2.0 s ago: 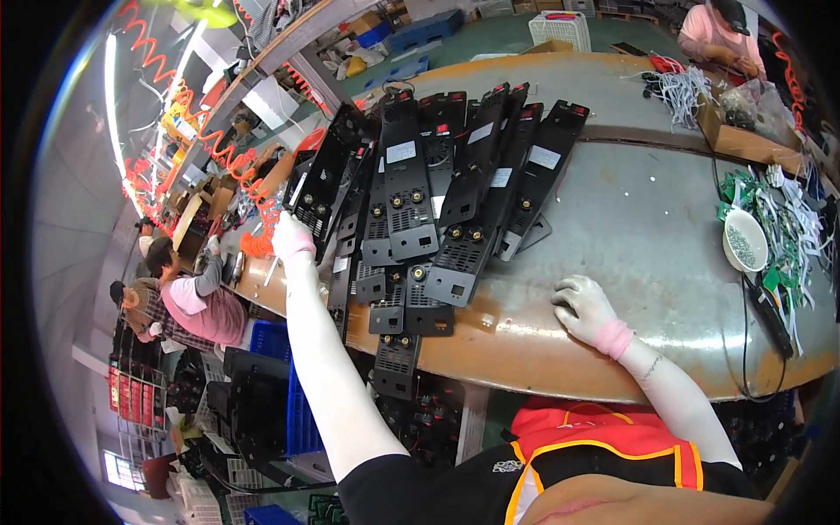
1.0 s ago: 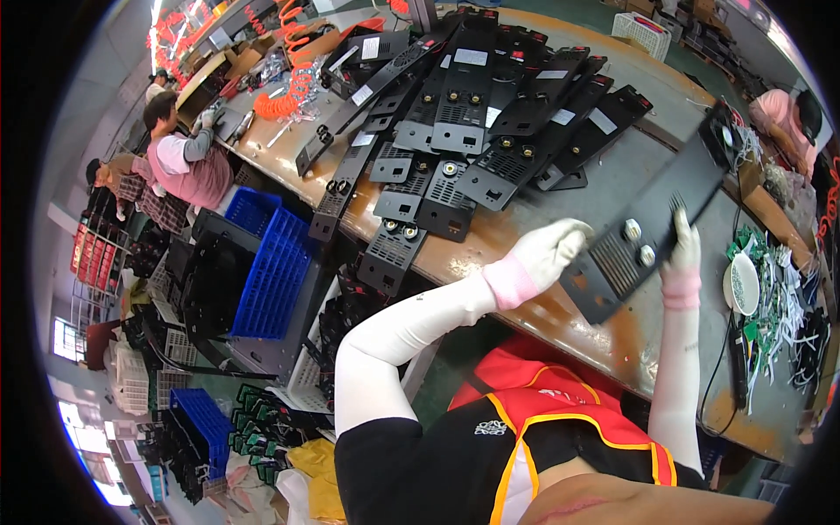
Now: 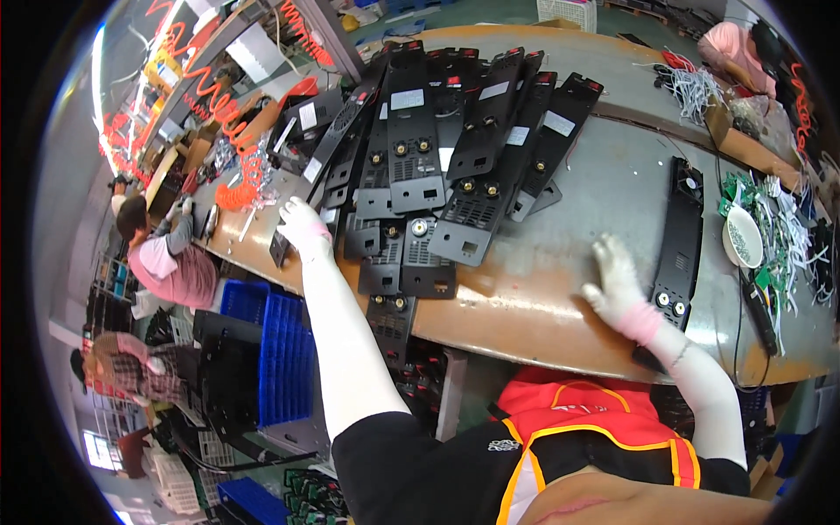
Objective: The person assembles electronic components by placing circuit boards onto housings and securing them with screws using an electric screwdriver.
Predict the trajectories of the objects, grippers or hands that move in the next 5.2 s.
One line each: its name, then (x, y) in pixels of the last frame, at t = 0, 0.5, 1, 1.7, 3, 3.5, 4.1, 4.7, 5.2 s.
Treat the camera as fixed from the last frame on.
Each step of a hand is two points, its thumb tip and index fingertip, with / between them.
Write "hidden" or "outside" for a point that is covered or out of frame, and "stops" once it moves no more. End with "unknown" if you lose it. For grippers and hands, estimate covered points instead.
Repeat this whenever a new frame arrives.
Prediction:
black housing panel with fan: (412, 125) (412, 125) (412, 125) (412, 125) (412, 125) (411, 119) (386, 86) (622, 230) (645, 253)
black housing panel with fan: (323, 155) (327, 151) (289, 166) (334, 167) (309, 193) stops
left hand: (302, 210)/(293, 202) (296, 203)/(295, 207) (252, 181)/(249, 182) (310, 189)/(312, 190) (333, 165)/(329, 156) (438, 168)/(392, 151) (397, 107)/(394, 120) (603, 297)/(609, 253) (620, 299)/(620, 260)
right hand: (594, 289)/(603, 248) (572, 304)/(578, 264) (569, 301)/(575, 261) unknown

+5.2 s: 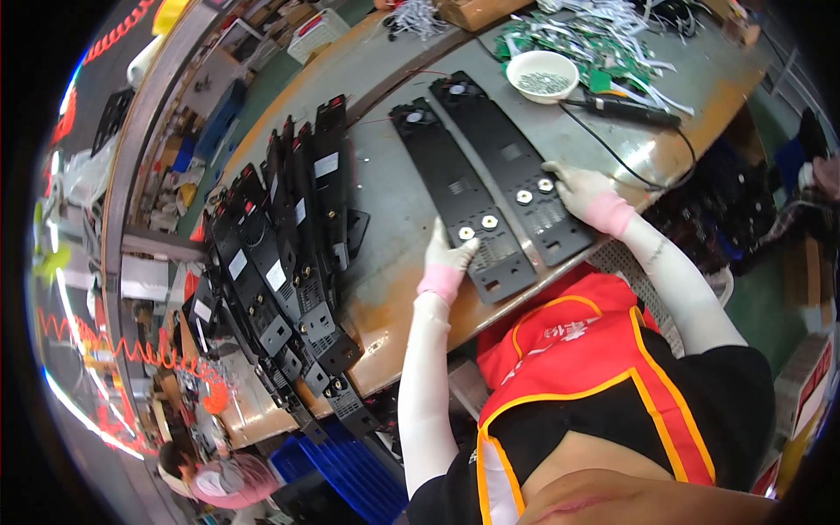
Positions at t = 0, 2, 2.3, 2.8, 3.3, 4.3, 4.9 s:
black housing panel with fan: (508, 157) (519, 131) stops
black housing panel with fan: hidden (257, 251) (392, 209) (427, 224) (432, 209) stops
left hand: (478, 239)/(454, 210) (292, 320)/(287, 316) (427, 305)/(423, 301) (481, 331)/(443, 291) (431, 345)/(410, 314) (297, 382)/(286, 391) (257, 393)/(246, 389)
right hand: (560, 185)/(551, 168) (349, 268)/(331, 224) (387, 172)/(384, 162) (432, 194)/(428, 178) (400, 240)/(401, 226) (283, 309)/(267, 306) (263, 281)/(260, 280)

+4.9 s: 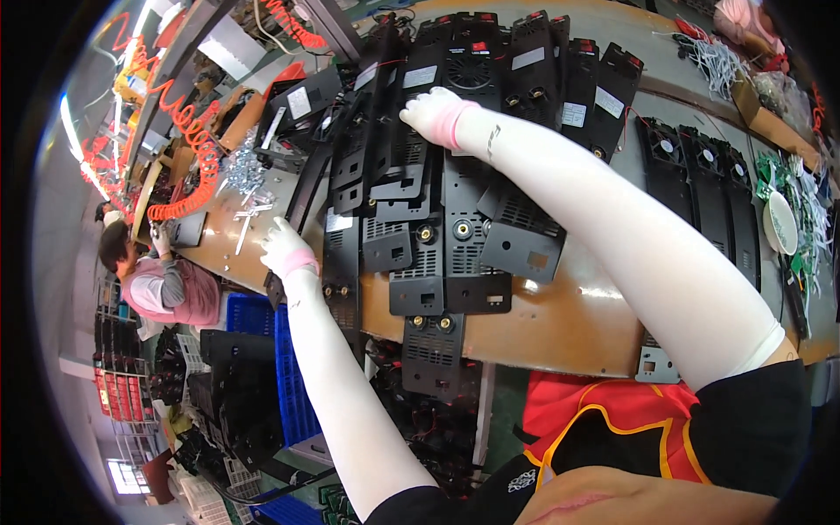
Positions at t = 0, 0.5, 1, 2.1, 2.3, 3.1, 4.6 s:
black housing panel with fan: (310, 186) (311, 169) (312, 106) (605, 189) (584, 207) (624, 214) (609, 218)
left hand: (288, 237)/(277, 222) (296, 222)/(288, 214) (294, 161)/(279, 159) (624, 202)/(625, 201) (622, 228)/(630, 182) (638, 256)/(661, 207) (639, 240)/(645, 199)
right hand: (422, 127)/(414, 123) (418, 157)/(416, 154) (403, 184)/(400, 178) (803, 339)/(803, 322) (789, 324)/(787, 305) (723, 301)/(727, 276) unknown

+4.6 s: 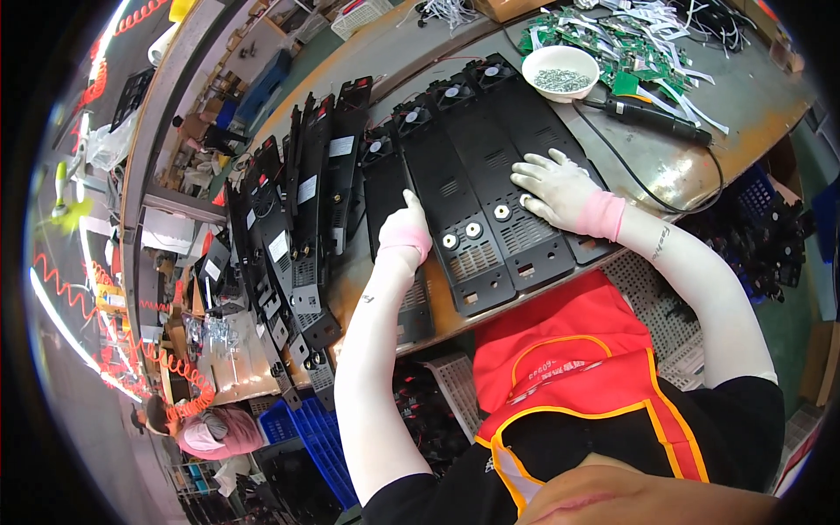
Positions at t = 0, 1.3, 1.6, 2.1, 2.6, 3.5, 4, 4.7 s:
black housing panel with fan: (541, 131) (556, 154) stops
green circuit board with ribbon cable: hidden hidden hidden hidden hidden (447, 202) (425, 212) (422, 211)
left hand: (413, 223)/(401, 190) (418, 317)/(405, 291) (413, 326)/(405, 300) (419, 331)/(404, 304) (422, 330)/(406, 305) (461, 182)/(490, 167) (447, 175)/(469, 170) (407, 263)/(417, 269)

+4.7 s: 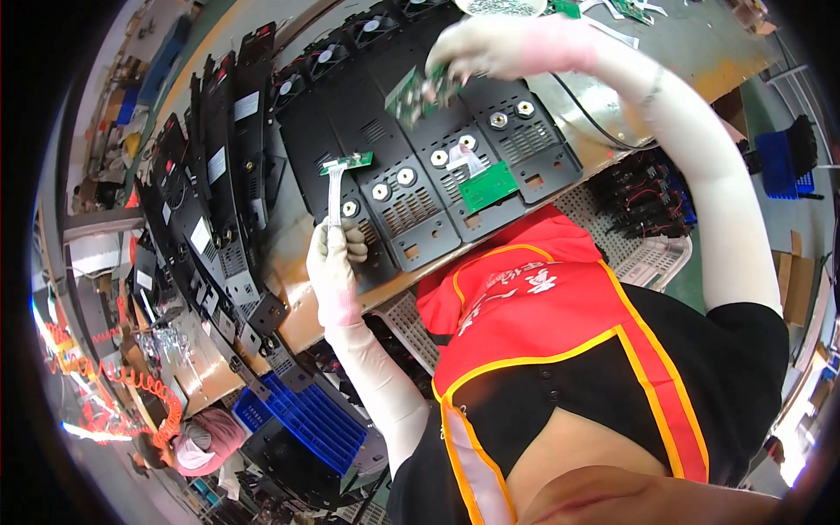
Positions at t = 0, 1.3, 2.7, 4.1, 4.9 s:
green circuit board with ribbon cable: (440, 87) (548, 159) hidden (544, 168) (544, 168)
green circuit board with bent ribbon cable: (488, 186) hidden (477, 195) (480, 212) (480, 212)
green circuit board with ribbon cable: (407, 97) (379, 135) (379, 135) (379, 136) (406, 205)
green circuit board with ribbon cable: (345, 163) (345, 185) (345, 185) (339, 186) (250, 227)
left hand: (339, 225)/(351, 228) (535, 193)/(540, 156) (480, 218)/(461, 180) (345, 204)/(320, 178) (257, 239)/(266, 221)
right hand: (452, 74)/(435, 77) (567, 147)/(555, 141) (503, 196)/(491, 178) (418, 95)/(393, 86) (379, 190)/(381, 178)

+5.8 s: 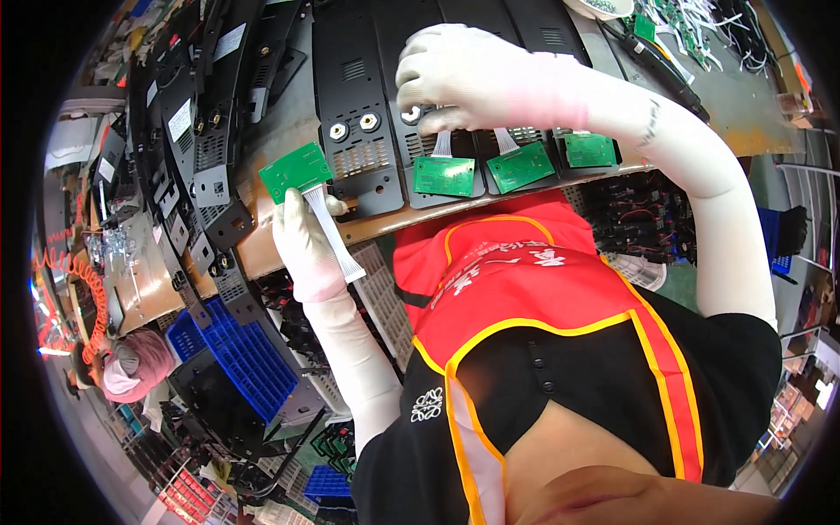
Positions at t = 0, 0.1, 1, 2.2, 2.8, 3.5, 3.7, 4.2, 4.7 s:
green circuit board with ribbon cable: (297, 172) (294, 179) (319, 170) (373, 193) (356, 172) (366, 175) (361, 171) (363, 190) (367, 189)
left hand: (287, 193)/(306, 181) (284, 198)/(304, 186) (304, 192)/(329, 182) (296, 185)/(269, 155) (350, 188)/(340, 168) (365, 197)/(362, 160) (360, 190)/(359, 156) (359, 213)/(363, 174) (379, 210)/(371, 163)
right hand: (422, 130)/(412, 101) (450, 180)/(445, 144) (452, 192)/(451, 166) (417, 189)/(395, 157) (350, 148)/(358, 126) (627, 60)/(602, 49) (638, 89)/(616, 83) (659, 113)/(641, 101) (611, 159)/(613, 133)

